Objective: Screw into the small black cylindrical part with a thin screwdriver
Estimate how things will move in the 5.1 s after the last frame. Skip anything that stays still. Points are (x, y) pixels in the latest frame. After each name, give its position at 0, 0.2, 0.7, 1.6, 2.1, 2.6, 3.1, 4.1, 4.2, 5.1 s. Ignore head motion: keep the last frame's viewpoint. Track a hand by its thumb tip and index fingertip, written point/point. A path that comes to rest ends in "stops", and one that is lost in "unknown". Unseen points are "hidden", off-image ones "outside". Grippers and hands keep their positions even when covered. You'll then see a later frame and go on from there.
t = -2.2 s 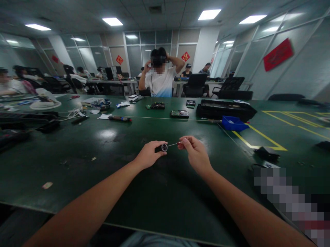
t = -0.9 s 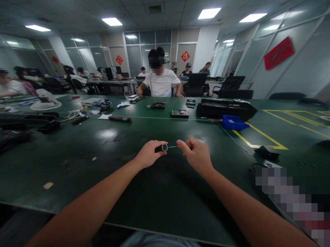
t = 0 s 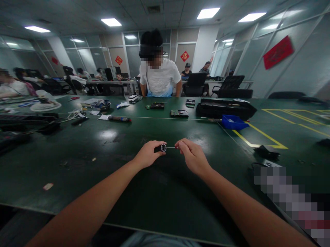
right hand: (181, 143)/(175, 147) (180, 142)/(178, 140) (186, 136)/(183, 140) (180, 138)/(181, 144) (180, 142)/(176, 145) (184, 137)/(182, 139) (185, 137)/(183, 140) (180, 141)/(177, 146) (181, 141)/(178, 143) (185, 136)/(183, 139)

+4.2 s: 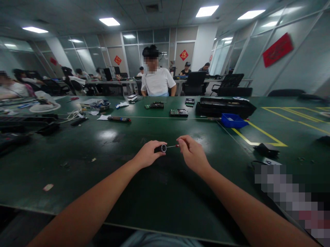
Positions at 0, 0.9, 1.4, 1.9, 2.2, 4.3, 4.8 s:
small black cylinder with silver rim: (161, 148) (162, 149) (163, 150) (156, 138) (162, 144) hidden hidden
thin red-handled screwdriver: (177, 145) (179, 142) (179, 143) (182, 143) (185, 140) (183, 142) (182, 142)
left hand: (165, 153)/(168, 144) (166, 154)/(169, 145) (167, 155)/(170, 146) (161, 139)/(161, 133) (172, 145)/(170, 146) unknown
right hand: (180, 141)/(177, 142) (184, 135)/(182, 138) (182, 138)/(181, 140) (186, 136)/(184, 139) (189, 134)/(187, 136) (186, 137)/(183, 140) (186, 137)/(183, 140)

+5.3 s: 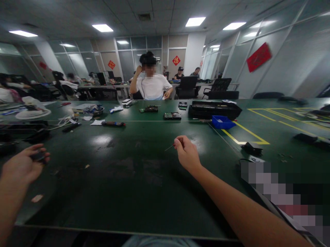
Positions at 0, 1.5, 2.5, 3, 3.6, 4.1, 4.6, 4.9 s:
right hand: (177, 140)/(175, 142) (177, 139)/(175, 139) (171, 142)/(178, 150) (170, 144)/(177, 150) (170, 149)/(176, 151) (170, 147)/(176, 150) (170, 143)/(175, 147) (173, 143)/(171, 143)

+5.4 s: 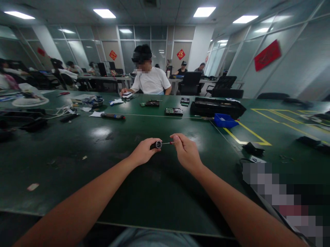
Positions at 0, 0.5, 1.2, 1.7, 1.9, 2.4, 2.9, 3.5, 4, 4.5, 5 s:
right hand: (175, 138)/(171, 137) (181, 132)/(177, 135) (178, 133)/(176, 136) (174, 138)/(172, 141) (176, 137)/(175, 135) (181, 133)/(180, 137) (177, 134)/(175, 137) (177, 135)/(174, 137) (176, 136)/(174, 138) stops

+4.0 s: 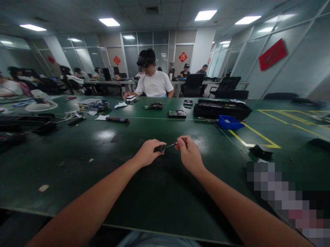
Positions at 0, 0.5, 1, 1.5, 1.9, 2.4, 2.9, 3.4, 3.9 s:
small black cylinder with silver rim: (160, 148) (160, 147) (160, 148) (160, 148) (160, 148) (161, 149) (154, 137) (155, 141) hidden
left hand: (163, 153)/(167, 145) (163, 153)/(165, 144) (162, 153)/(166, 145) (163, 152)/(166, 144) (163, 153)/(166, 145) (164, 153)/(167, 146) (158, 138)/(158, 132) (161, 142)/(162, 143) (166, 155)/(165, 150)

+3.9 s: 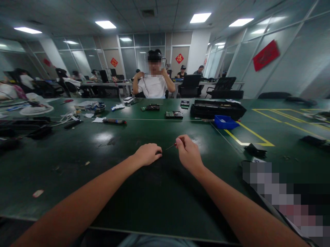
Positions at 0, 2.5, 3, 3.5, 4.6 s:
small black cylinder with silver rim: hidden hidden hidden (48, 142) (155, 147)

